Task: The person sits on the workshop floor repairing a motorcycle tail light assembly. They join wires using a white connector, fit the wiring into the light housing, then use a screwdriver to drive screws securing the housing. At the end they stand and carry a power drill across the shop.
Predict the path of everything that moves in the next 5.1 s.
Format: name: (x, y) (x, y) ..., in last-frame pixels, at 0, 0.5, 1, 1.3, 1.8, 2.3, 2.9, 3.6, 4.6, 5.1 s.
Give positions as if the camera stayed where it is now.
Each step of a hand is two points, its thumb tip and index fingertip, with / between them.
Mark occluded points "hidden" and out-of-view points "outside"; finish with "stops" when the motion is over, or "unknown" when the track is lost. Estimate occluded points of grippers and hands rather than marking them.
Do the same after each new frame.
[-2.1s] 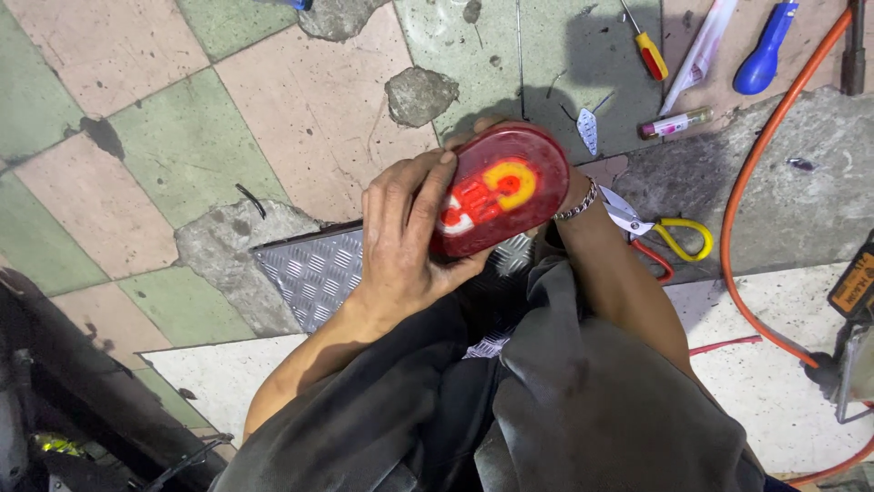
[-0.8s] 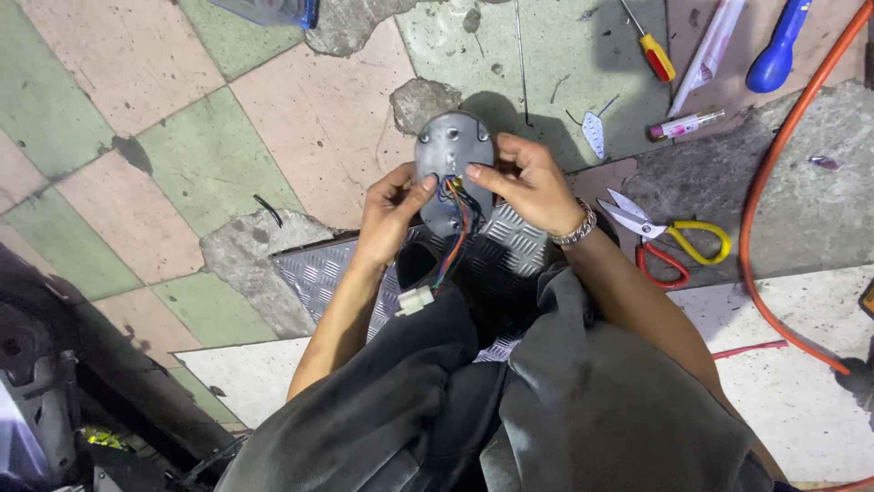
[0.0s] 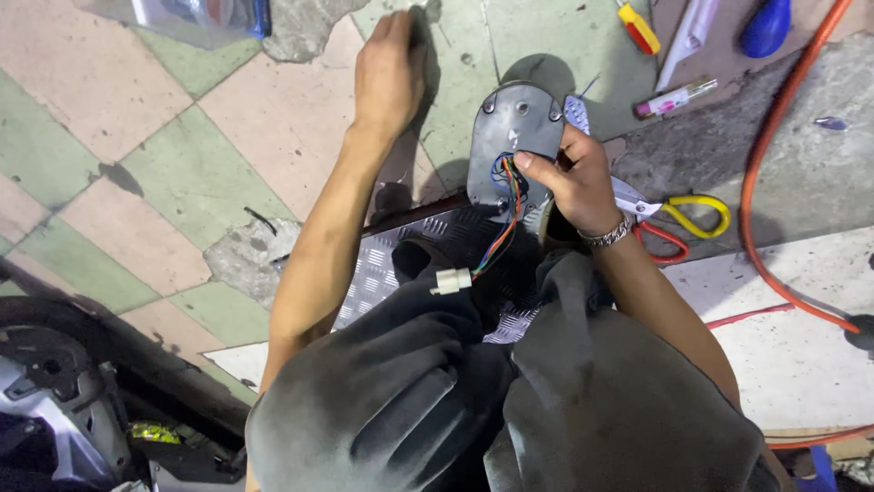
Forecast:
oval red and black tail light with wires: (515, 148) (506, 156) (493, 161) (487, 166) (484, 179) (496, 197) (584, 134) (579, 113) (559, 124) (664, 139)
left hand: (416, 52)/(413, 34) (442, 129)/(441, 114) (456, 153)/(437, 128) (449, 165)/(438, 134) (446, 178)/(434, 162) (464, 191)/(462, 170) (487, 89)/(487, 90) (504, 153)/(499, 142) (502, 143)/(498, 126) (591, 75)/(610, 37)
right hand: (519, 157)/(521, 135) (509, 165)/(516, 144) (496, 185)/(509, 163) (491, 187)/(508, 166) (487, 199)/(499, 173) (500, 214)/(511, 196) (590, 147)/(600, 136) (581, 135)/(597, 133) (558, 156)/(576, 139) (651, 169)/(676, 147)

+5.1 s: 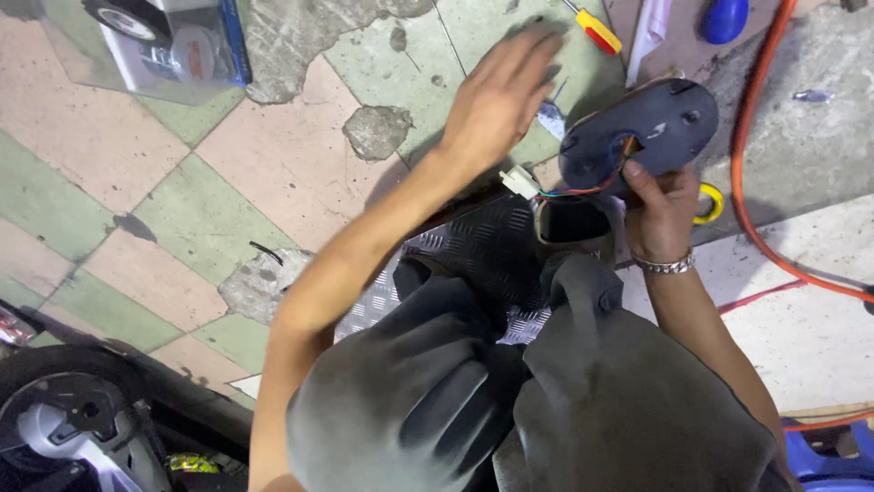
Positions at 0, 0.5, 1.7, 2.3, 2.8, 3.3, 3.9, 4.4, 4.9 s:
oval red and black tail light with wires: (638, 134) (605, 140) (477, 175) (485, 174) (480, 180) (479, 184) (485, 184) (487, 180) (507, 149)
long screwdriver with yellow and red handle: (580, 14) hidden (307, 211) (341, 245) (327, 250) (328, 257) (334, 256) (345, 255) (361, 235)
right hand: (628, 165)/(652, 141) (589, 173)/(623, 140) (477, 192)/(491, 167) (474, 197)/(497, 171) (471, 204)/(491, 175) (473, 209)/(491, 183) (479, 205)/(496, 183) (478, 204)/(500, 182) (499, 177)/(525, 153)

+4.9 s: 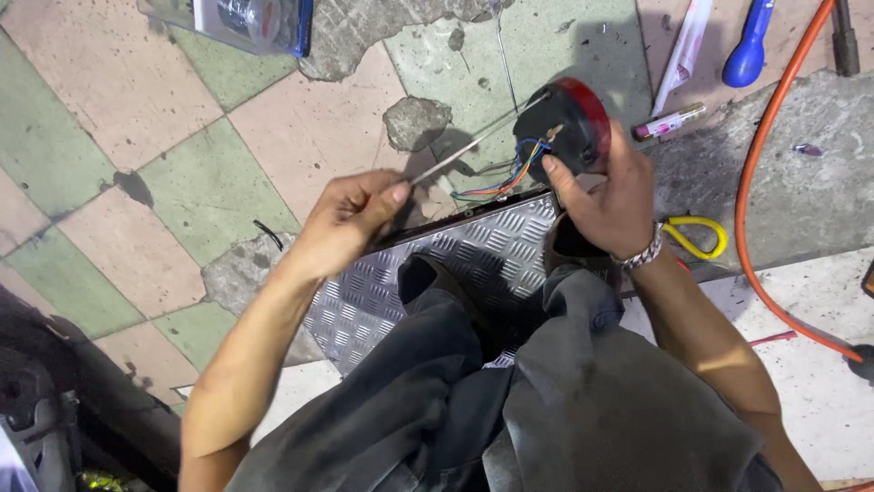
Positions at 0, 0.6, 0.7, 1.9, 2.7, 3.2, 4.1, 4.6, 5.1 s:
oval red and black tail light with wires: (561, 131) (544, 135) (546, 138) (564, 106) (535, 127) (525, 131) (549, 94) (511, 130) (510, 130)
long screwdriver with yellow and red handle: (421, 178) (405, 162) (410, 170) (431, 145) (448, 166) (452, 181) (331, 191) (366, 162) (370, 162)
left hand: (406, 190)/(412, 205) (398, 180)/(404, 180) (395, 190)/(402, 178) (460, 152)/(449, 150) (492, 177)/(472, 169) (478, 190)/(461, 181) (312, 181)/(287, 156) (340, 148)/(275, 115) (346, 146)/(282, 114)
right hand: (548, 159)/(578, 136) (535, 167)/(558, 137) (534, 172)/(557, 138) (567, 136)/(577, 114) (525, 165)/(552, 123) (521, 168)/(536, 132) (535, 132)/(564, 99) (507, 163)/(526, 129) (506, 166)/(522, 127)

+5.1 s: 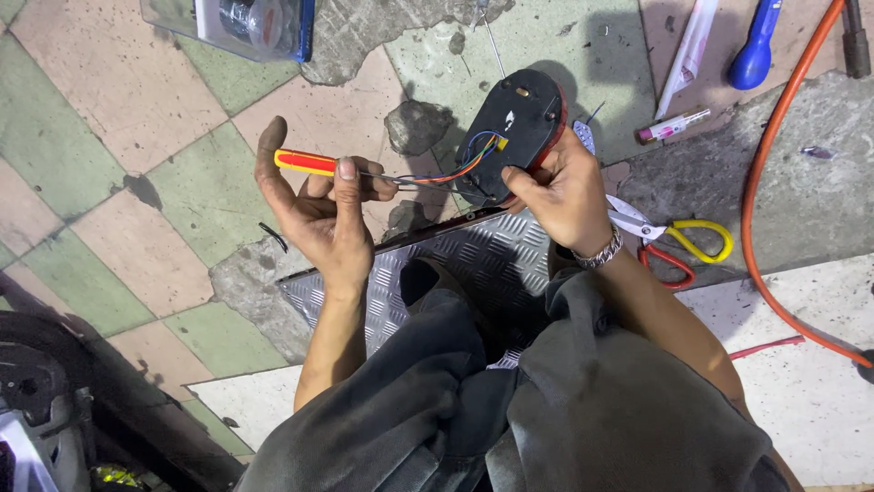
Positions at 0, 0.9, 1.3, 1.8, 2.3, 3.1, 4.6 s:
oval red and black tail light with wires: (511, 138) (509, 137) (520, 130) (525, 143) (552, 171) (622, 129) (647, 157)
long screwdriver with yellow and red handle: (369, 175) (382, 202) (391, 189) (402, 205) (434, 221) (492, 230) (559, 45)
left hand: (345, 161)/(282, 129) (369, 211)/(356, 192) (386, 210)/(366, 178) (400, 218)/(391, 208) (440, 225)/(425, 220) (486, 239)/(490, 221) (551, 76)/(553, 67)
right hand: (506, 174)/(523, 135) (509, 173)/(523, 145) (516, 163)/(535, 132) (520, 177)/(535, 145) (553, 197)/(570, 172) (621, 151)/(653, 122) (662, 169)/(679, 144)

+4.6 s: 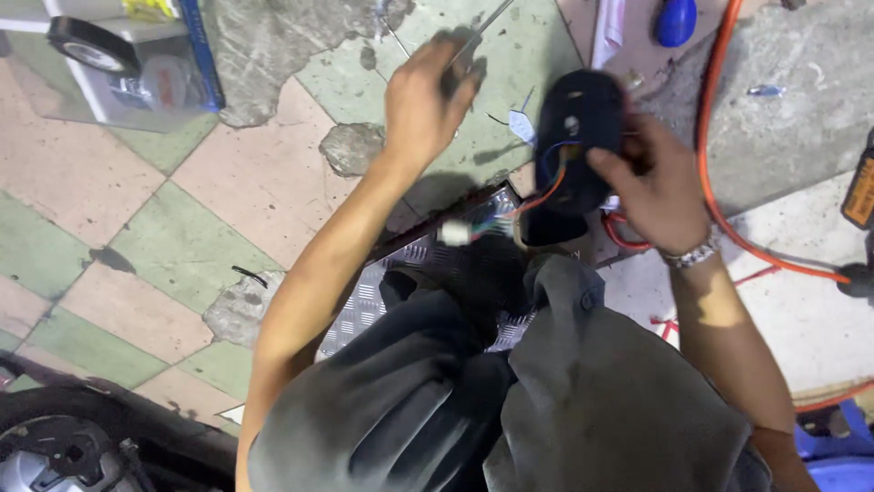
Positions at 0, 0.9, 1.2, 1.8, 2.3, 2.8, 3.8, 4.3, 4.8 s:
oval red and black tail light with wires: (580, 144) (519, 180) (518, 178) (502, 187) (492, 204) (484, 212) (477, 195) (466, 179) (462, 187)
long screwdriver with yellow and red handle: (464, 48) (432, 146) (343, 91) (439, 94) (424, 169) (440, 180) (334, 178) (311, 266) (311, 259)
left hand: (465, 81)/(464, 71) (484, 146)/(473, 131) (391, 82)/(387, 73) (430, 88)/(427, 80) (467, 183)/(460, 174) (464, 195)/(458, 182) (347, 194)/(341, 155) (271, 259)/(260, 269) (262, 253)/(262, 271)
right hand: (597, 155)/(611, 124) (531, 171)/(547, 163) (527, 168)/(547, 167) (504, 180)/(524, 176) (497, 194)/(512, 185) (479, 209)/(496, 187) (484, 195)/(481, 160) (478, 180)/(484, 145) (465, 196)/(477, 153)

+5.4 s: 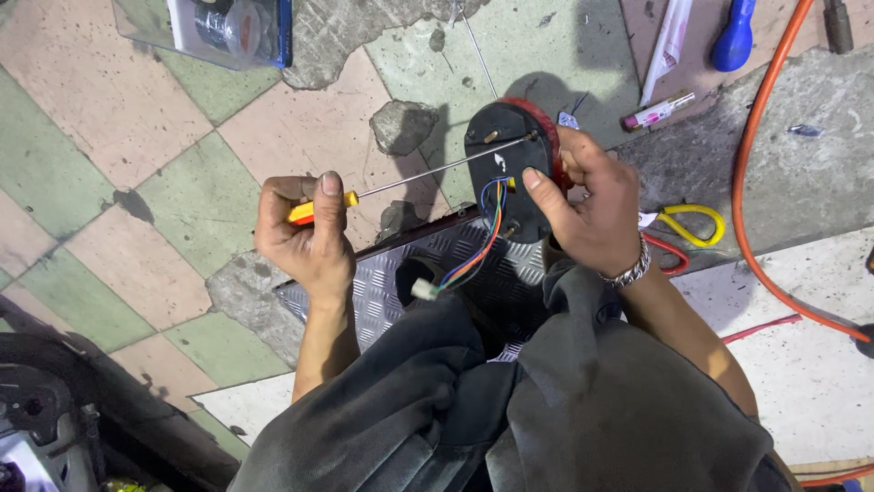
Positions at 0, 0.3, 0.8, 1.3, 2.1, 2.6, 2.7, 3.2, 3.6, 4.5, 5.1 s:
oval red and black tail light with wires: (512, 169) (519, 158) (525, 154) (525, 154) (526, 154) (531, 152) (530, 153) (532, 176) (535, 211) (529, 154) (484, 179)
long screwdriver with yellow and red handle: (369, 194) (370, 204) (380, 193) (385, 196) (393, 193) (397, 192) (404, 199) (422, 236) (419, 253) (437, 102) (437, 102)
left hand: (327, 171)/(322, 191) (328, 189)/(320, 208) (363, 208)/(341, 191) (365, 203)/(359, 209) (381, 204)/(373, 200) (383, 209)/(383, 201) (394, 214)/(393, 198) (420, 248)/(424, 237) (407, 262)/(429, 241) (458, 193)/(451, 156) (414, 170)/(413, 154)
right hand: (537, 170)/(545, 134) (524, 170)/(548, 128) (528, 163)/(551, 124) (529, 163)/(551, 125) (532, 161)/(553, 125) (535, 158)/(560, 121) (532, 159)/(559, 121) (532, 191)/(552, 152) (534, 212)/(548, 178) (541, 177)/(561, 161) (503, 193)/(516, 174)

